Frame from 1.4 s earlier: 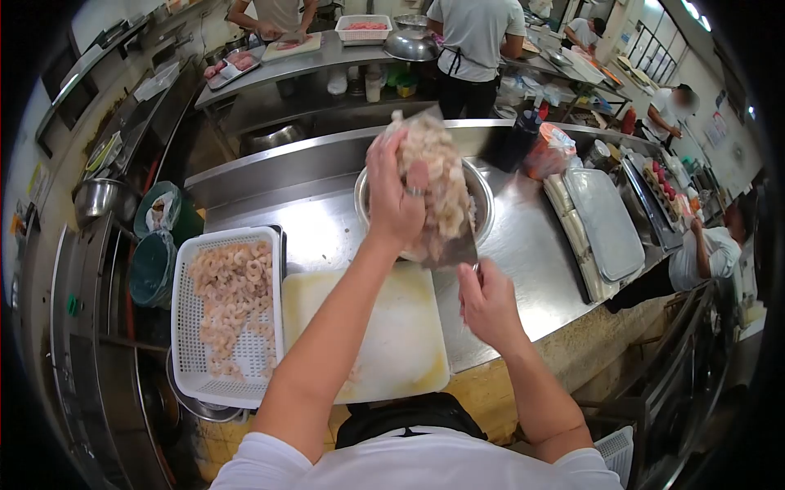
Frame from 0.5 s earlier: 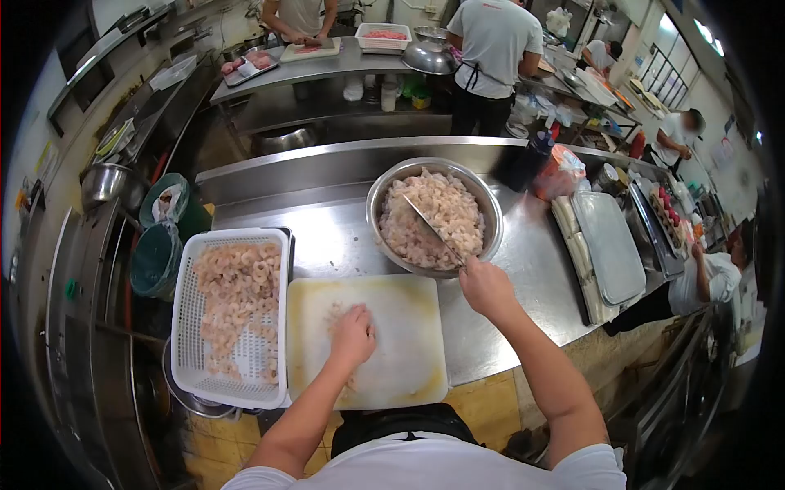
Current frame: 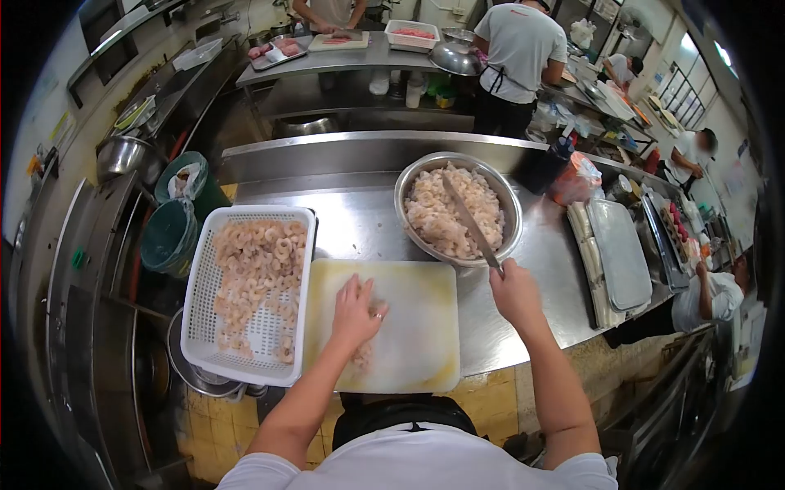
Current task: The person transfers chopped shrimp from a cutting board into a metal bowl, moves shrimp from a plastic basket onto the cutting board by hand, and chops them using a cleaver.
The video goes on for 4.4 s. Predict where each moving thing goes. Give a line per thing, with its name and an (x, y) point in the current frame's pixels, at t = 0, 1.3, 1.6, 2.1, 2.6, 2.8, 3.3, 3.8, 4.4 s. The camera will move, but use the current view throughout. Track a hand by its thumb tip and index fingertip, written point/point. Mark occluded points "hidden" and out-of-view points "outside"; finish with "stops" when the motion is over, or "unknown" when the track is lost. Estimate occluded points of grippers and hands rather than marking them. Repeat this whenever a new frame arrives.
steel cleaver: (472, 224) (448, 377) (384, 362) (379, 344) (519, 200) (533, 205) (541, 213) (538, 217) (541, 222)
small clump of chopped shrimp: (368, 333) (358, 349) (359, 349) (363, 319) (509, 171) hidden hidden hidden hidden
left hand: (383, 307)/(369, 284) (359, 358)/(342, 327) (367, 365)/(343, 325) (376, 329)/(351, 300) (514, 180)/(503, 150) (468, 208)/(457, 191) (432, 200)/(435, 186) (475, 219)/(465, 198) (461, 204)/(452, 184)
right hand: (492, 272)/(502, 277) (457, 408)/(448, 421) (395, 394)/(389, 408) (392, 376)/(391, 390) (517, 261)/(523, 252) (533, 251)/(537, 245) (548, 263)/(550, 254) (545, 266)/(547, 259) (549, 272)/(550, 266)

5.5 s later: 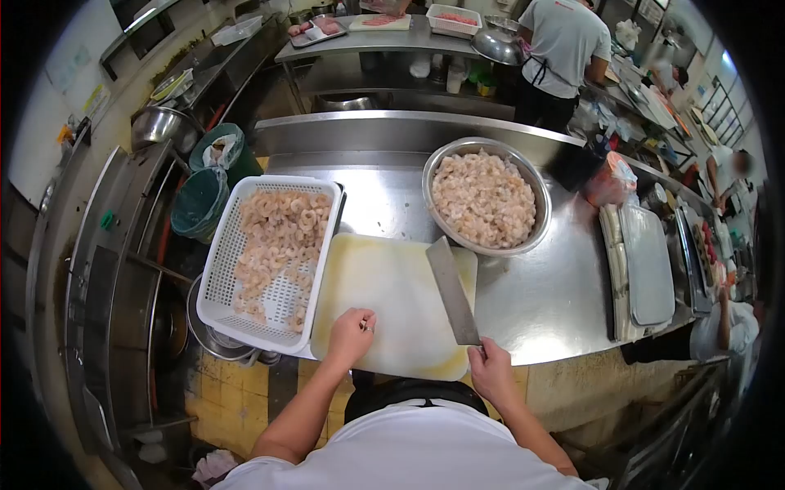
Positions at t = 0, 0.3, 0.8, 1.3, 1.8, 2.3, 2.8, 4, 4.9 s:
steel cleaver: (455, 299) (423, 310) (505, 309) (570, 309) (561, 302) (567, 282) (467, 278) (458, 290) (476, 315)
left hand: (373, 322)/(369, 315) (351, 337)/(348, 324) (427, 263)/(429, 265) (526, 281)/(530, 272) (508, 278)/(509, 271) (512, 222)/(515, 209) (387, 266)/(388, 259) (386, 266)/(390, 262) (451, 223)/(456, 204)
right hand: (472, 349)/(474, 342) (436, 358)/(442, 352) (507, 367)/(512, 360) (563, 364)/(572, 353) (567, 363)/(576, 347) (568, 348)/(579, 330) (479, 342)/(486, 325) (471, 350)/(475, 335) (478, 372)/(486, 358)

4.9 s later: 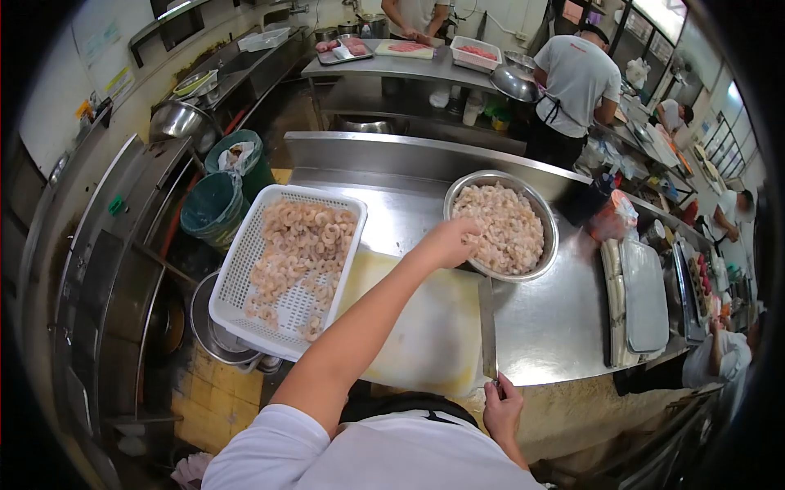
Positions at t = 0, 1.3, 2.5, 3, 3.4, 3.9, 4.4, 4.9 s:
steel cleaver: (488, 333) (449, 324) (440, 318) stops
handful of peeled shrimp: hidden hidden (315, 323) (315, 326) (325, 292) (400, 322) stops
handful of peeled shrimp: hidden hidden hidden hidden hidden (306, 321) (316, 325) (385, 307)
left hand: (473, 247)/(478, 230) (284, 273)/(266, 260) (330, 306)/(331, 292) (329, 317)/(332, 303) (336, 289)/(340, 277) (307, 288)/(298, 282) (329, 317)/(330, 315) (384, 292)/(386, 282)
right hand: (488, 386)/(495, 374) (460, 368)/(464, 360) (443, 362)/(449, 355) (449, 356)/(452, 349) stops

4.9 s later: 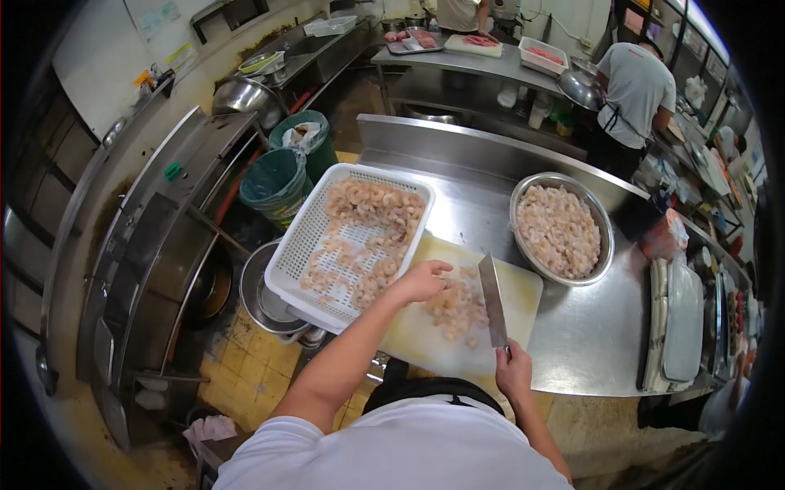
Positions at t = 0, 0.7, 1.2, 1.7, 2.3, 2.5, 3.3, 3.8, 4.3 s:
steel cleaver: (494, 306) (484, 307) (476, 306) (478, 307) (480, 307) (482, 305) (487, 309) stops
handful of peeled shrimp: hidden hidden hidden (379, 280) (366, 306) (367, 298) (402, 275) (451, 301) (451, 301)
left hand: (446, 276)/(448, 267) (355, 270)/(346, 256) (335, 261)/(319, 253) (385, 245)/(380, 234) (381, 298)/(381, 287) (368, 293)/(365, 279) (416, 265)/(421, 267) (370, 263)/(360, 260) (383, 297)/(383, 301)
right hand: (500, 349)/(504, 340) (486, 354)/(493, 344) (476, 357)/(486, 346) (479, 356)/(488, 345) (482, 356)/(491, 344) (484, 357)/(492, 346) (491, 355)/(497, 344) stops

